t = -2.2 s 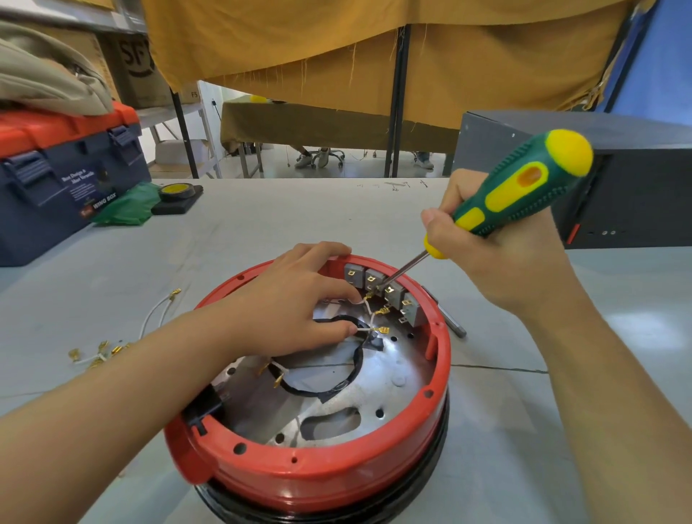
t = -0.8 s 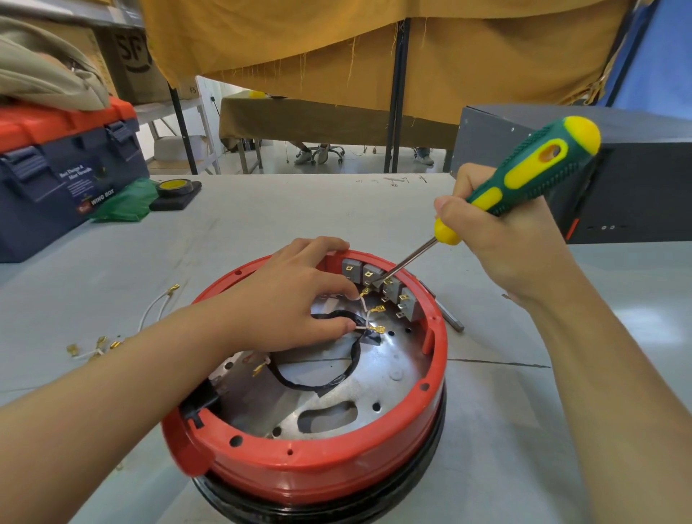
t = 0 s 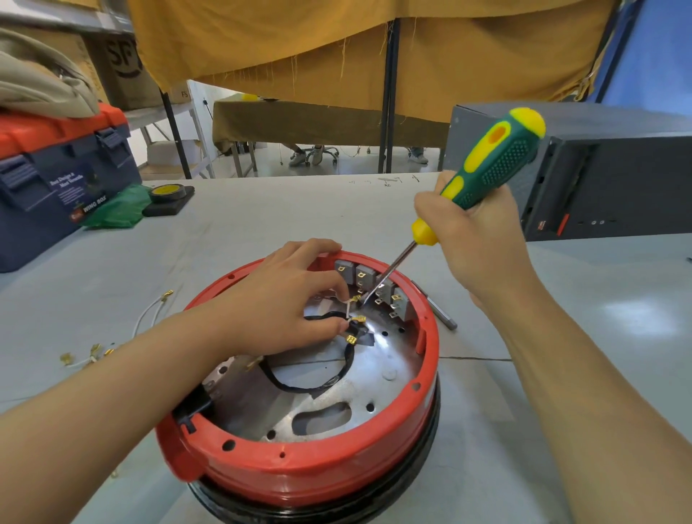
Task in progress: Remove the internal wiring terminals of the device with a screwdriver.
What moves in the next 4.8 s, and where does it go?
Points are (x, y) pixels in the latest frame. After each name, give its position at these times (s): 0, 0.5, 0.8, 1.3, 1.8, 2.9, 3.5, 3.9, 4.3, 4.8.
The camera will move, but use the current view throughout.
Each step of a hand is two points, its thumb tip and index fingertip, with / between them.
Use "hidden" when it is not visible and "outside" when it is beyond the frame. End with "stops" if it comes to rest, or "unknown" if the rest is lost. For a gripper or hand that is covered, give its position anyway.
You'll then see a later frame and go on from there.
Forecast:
green and yellow screwdriver: (465, 189) (500, 183) (478, 193) (461, 200) (450, 215) (461, 205) (454, 220) (470, 205) (471, 195) (446, 213)
left hand: (352, 323)/(355, 300) (343, 298)/(334, 277) (334, 300)/(331, 243) (349, 304)/(353, 248) (344, 300)/(352, 254) (345, 303)/(358, 281) stops
right hand: (418, 202)/(442, 224) (439, 186)/(466, 211) (419, 190)/(436, 216) (417, 193)/(431, 226) (395, 213)/(415, 232) (404, 202)/(419, 227) (390, 227)/(409, 237) (407, 209)/(432, 228) (417, 197)/(437, 222) (394, 205)/(422, 237)

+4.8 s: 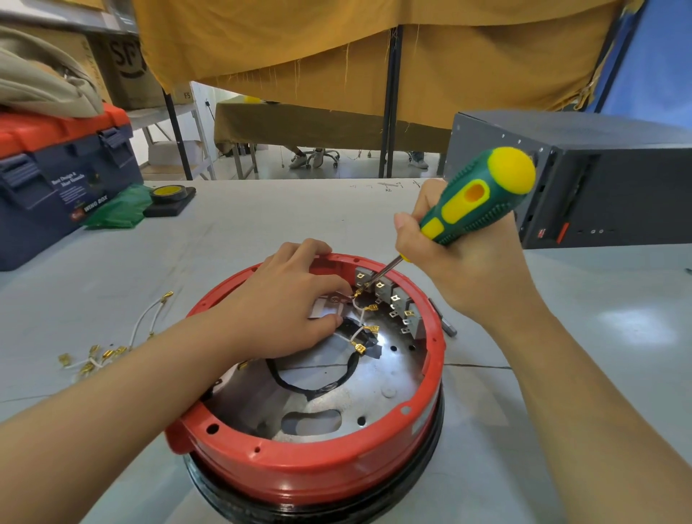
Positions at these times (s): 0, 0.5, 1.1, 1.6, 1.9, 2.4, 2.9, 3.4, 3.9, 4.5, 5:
green and yellow screwdriver: (449, 221) (475, 198) (454, 222) (464, 209) (473, 203) (470, 207) (445, 225) (474, 205) (479, 200) (475, 197) (471, 202)
right hand: (397, 213)/(424, 244) (425, 196)/(445, 223) (402, 215)/(428, 241) (412, 207)/(431, 234) (417, 206)/(431, 232) (424, 200)/(436, 233) (401, 211)/(426, 247) (425, 200)/(435, 228) (431, 197)/(453, 223) (433, 199)/(456, 228) (428, 204)/(450, 236)

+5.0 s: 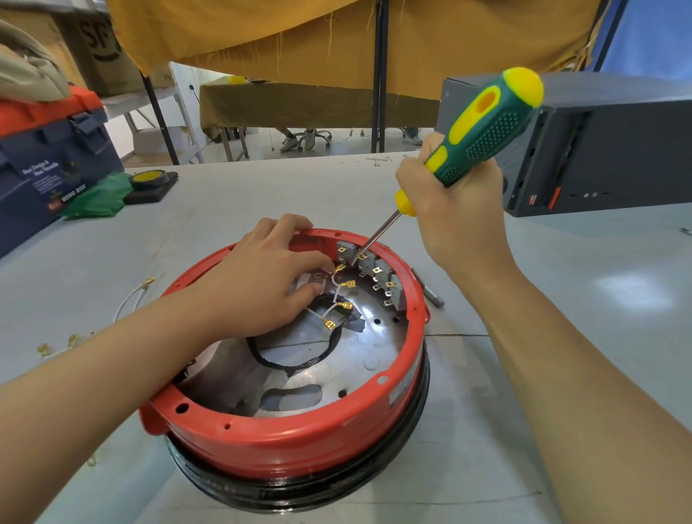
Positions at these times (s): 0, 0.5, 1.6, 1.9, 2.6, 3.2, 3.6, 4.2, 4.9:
green and yellow screwdriver: (448, 161) (461, 151) (511, 141) (496, 137) (404, 178) (341, 203) (318, 205) (349, 190) (424, 272)
round red and black appliance base: (292, 358) (291, 359) (294, 355) (294, 355) (294, 355) (294, 355) (294, 355) (294, 355) (276, 347)
white wire harness with brass terminals: (336, 295) (341, 296) (316, 290) (297, 262) (199, 212) (0, 326) (5, 369) outside outside
left hand: (324, 280)/(339, 262) (326, 280)/(337, 264) (303, 260)/(311, 265) (281, 238)/(290, 238) (200, 212)/(209, 205) (43, 305)/(49, 303) (66, 330)/(69, 328) (254, 259)/(258, 215) (300, 285)/(297, 219)
right hand: (403, 166)/(426, 198) (408, 158)/(426, 188) (446, 135)/(456, 161) (443, 116)/(441, 162) (355, 190)/(361, 174) (328, 205)/(326, 198) (328, 197)/(324, 196) (342, 177)/(354, 189) (425, 302)/(394, 254)

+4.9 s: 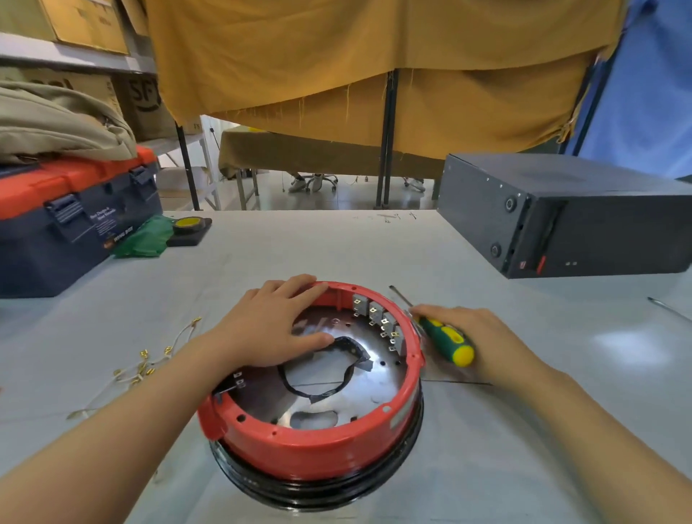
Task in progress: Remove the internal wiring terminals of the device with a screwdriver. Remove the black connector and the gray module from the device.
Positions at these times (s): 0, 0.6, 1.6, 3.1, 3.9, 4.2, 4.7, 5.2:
green and yellow screwdriver: (437, 330) (429, 356) (432, 373) stops
black power connector: (226, 384) (226, 384) (226, 384) (223, 386) (222, 385) (222, 385) (221, 380) (231, 343)
left hand: (334, 333)/(330, 277) (336, 336)/(329, 278) (286, 295)/(291, 279) (234, 332)/(265, 315) (237, 332)/(265, 315) stops
right hand: (434, 352)/(409, 310) (428, 340)/(400, 310) (399, 296)/(379, 287) (201, 381)/(217, 392) (201, 375)/(225, 387) (202, 373)/(227, 384) (202, 371)/(225, 384) (226, 328)/(235, 356)

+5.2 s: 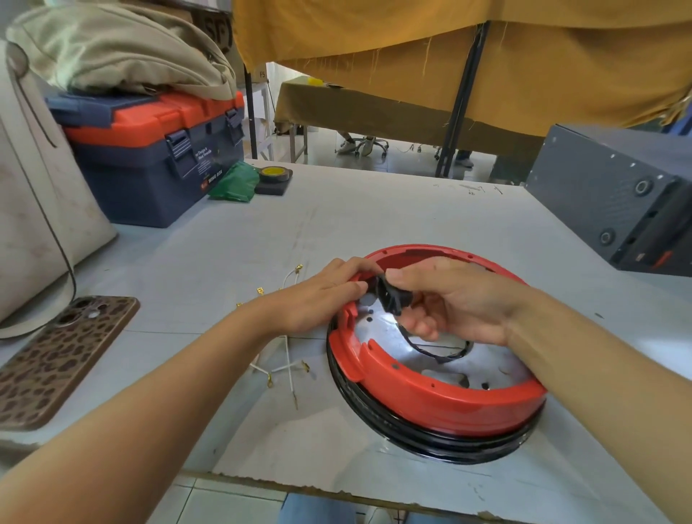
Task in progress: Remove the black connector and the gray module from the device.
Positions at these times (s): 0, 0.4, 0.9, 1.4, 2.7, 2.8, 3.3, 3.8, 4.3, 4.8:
round red and black appliance base: (441, 350) (442, 345) (442, 345) (442, 345) (442, 345) (441, 343) (422, 350) (413, 360) (409, 361) (401, 360)
black power connector: (391, 293) (388, 261) (342, 233) (266, 259) (262, 253) stops
left hand: (363, 283)/(386, 272) (366, 267)/(383, 233) (322, 230)/(327, 228) (246, 255)/(256, 252) (349, 234)/(360, 228) (393, 248)/(402, 230) (441, 288)/(446, 234) (458, 275)/(463, 255) (460, 273)/(466, 264) (462, 276)/(465, 267)
right hand: (384, 277)/(390, 306) (390, 252)/(375, 267) (369, 228)/(355, 234) (367, 267)/(351, 247) (391, 239)/(374, 227) (414, 238)/(397, 228) (479, 281)/(472, 248) (469, 283)/(478, 267) (469, 265)/(481, 266) (469, 265)/(482, 265)

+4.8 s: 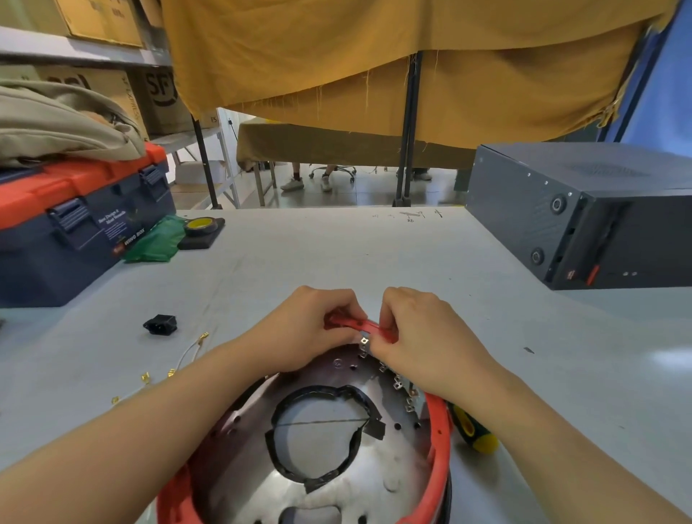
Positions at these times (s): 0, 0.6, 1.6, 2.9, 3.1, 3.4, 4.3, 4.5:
green and yellow screwdriver: (467, 423) (467, 423) (451, 292) (472, 197) (466, 196) (467, 203) (449, 197) (445, 197)
right hand: (364, 322)/(380, 320) (409, 321)/(414, 323) (443, 301)/(419, 274) (430, 199)/(440, 229) (427, 190)/(439, 224) (437, 195)/(431, 228) (411, 199)/(434, 221) (402, 202)/(428, 224)

